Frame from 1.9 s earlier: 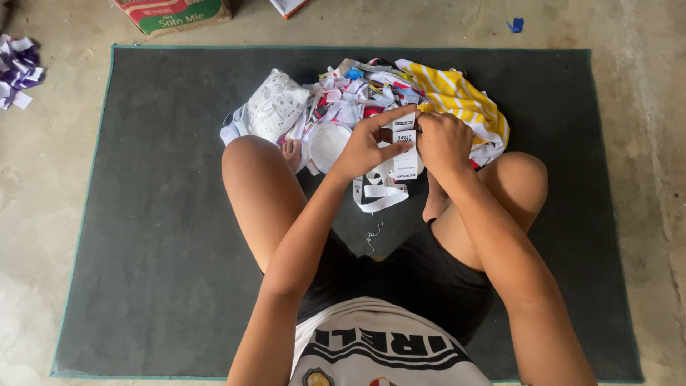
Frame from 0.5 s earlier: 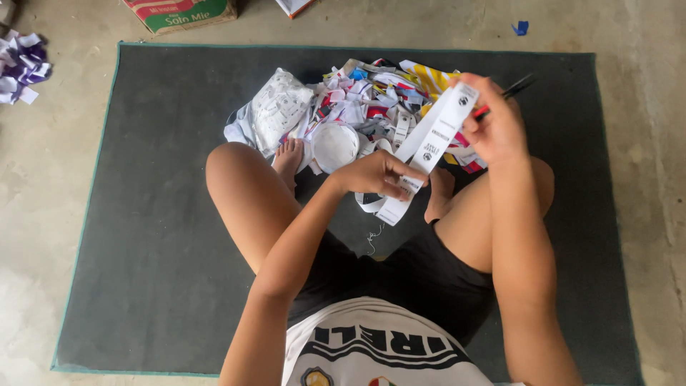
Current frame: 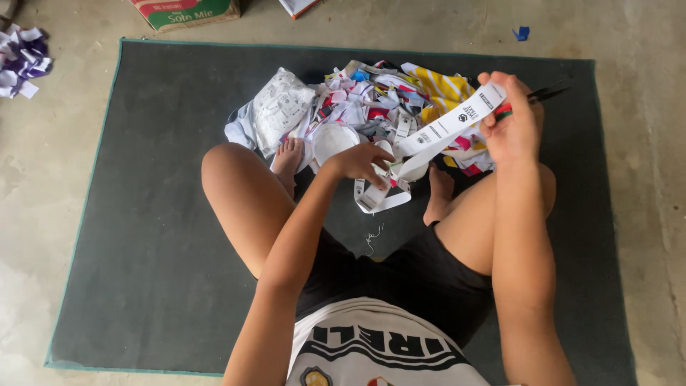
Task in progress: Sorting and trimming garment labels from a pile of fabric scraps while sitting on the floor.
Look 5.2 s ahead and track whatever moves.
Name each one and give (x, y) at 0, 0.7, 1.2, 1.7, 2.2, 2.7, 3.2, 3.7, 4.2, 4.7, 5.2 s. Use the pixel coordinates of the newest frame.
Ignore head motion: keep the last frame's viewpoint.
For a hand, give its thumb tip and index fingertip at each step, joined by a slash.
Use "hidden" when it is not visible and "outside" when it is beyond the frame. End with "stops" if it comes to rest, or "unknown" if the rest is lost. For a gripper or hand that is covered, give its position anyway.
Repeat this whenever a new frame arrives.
white printed label ribbon: (450, 127) (450, 131) (436, 133) (426, 138) (428, 139) (399, 143) stops
red and black thread snips: (531, 99) (516, 103) (483, 108) (476, 106) (479, 105) (450, 117) (425, 128) stops
cut white garment label: (374, 195) (341, 151) hidden hidden hidden hidden hidden hidden hidden hidden hidden
left hand: (384, 189)/(394, 161) (350, 149)/(350, 144) (372, 132)/(370, 115) (413, 159)/(418, 115) (414, 164)/(423, 115) (404, 135)/(406, 106) (409, 143)/(410, 106) stops
right hand: (509, 78)/(494, 78) (486, 89)/(476, 85) (452, 100)/(441, 97) (445, 97)/(434, 92) (453, 87)/(448, 82) (430, 111)/(442, 124) (422, 125)/(436, 129) (426, 132)/(428, 129) stops

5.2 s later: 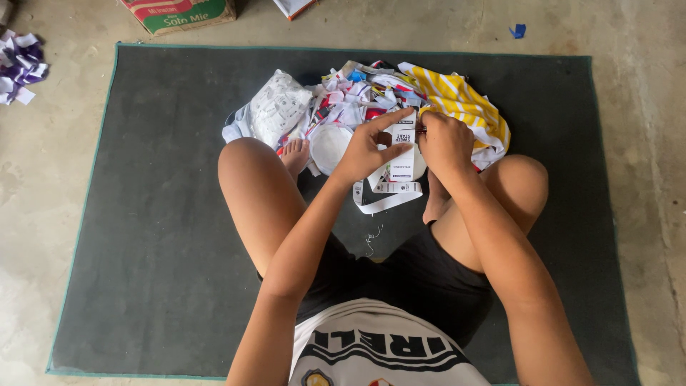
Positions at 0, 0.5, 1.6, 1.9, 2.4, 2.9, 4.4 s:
white printed label ribbon: (403, 146) (403, 146) (405, 136) (397, 117) (401, 118) (436, 130) (469, 111)
red and black thread snips: (421, 130) (420, 130) (418, 130) (433, 120) (447, 122) (499, 96) (533, 95)
cut white garment label: hidden hidden (403, 158) (397, 152) (398, 155) (391, 194) (341, 148)
left hand: (409, 146)/(411, 109) (410, 147)/(412, 109) (411, 149)/(414, 109) (402, 142)/(401, 101) (406, 145)/(406, 105) (404, 186)/(422, 161) (344, 137)/(347, 135)
right hand: (427, 129)/(426, 130) (427, 127)/(425, 131) (425, 130)/(423, 127) (421, 117)/(423, 124) (420, 122)/(409, 100) (465, 90)/(452, 79) (503, 78)/(495, 71)

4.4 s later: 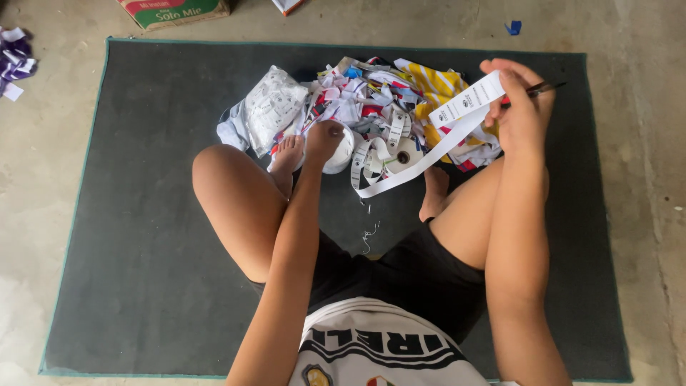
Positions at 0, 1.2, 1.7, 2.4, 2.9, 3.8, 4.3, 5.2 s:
white printed label ribbon: (467, 107) (446, 125) (447, 127) (425, 149) (404, 143) stops
red and black thread snips: (532, 91) (532, 73) (526, 70) (463, 101) (463, 117) (423, 127) stops
left hand: (340, 133)/(343, 131) (412, 167)/(423, 144) (415, 171)/(427, 132) (414, 168)/(433, 140) (409, 140)/(414, 108) stops
right hand: (502, 73)/(493, 67) (498, 62)/(484, 61) (487, 61)/(474, 62) (443, 113)/(453, 88) (447, 109)/(453, 115) (429, 128)/(433, 132) stops

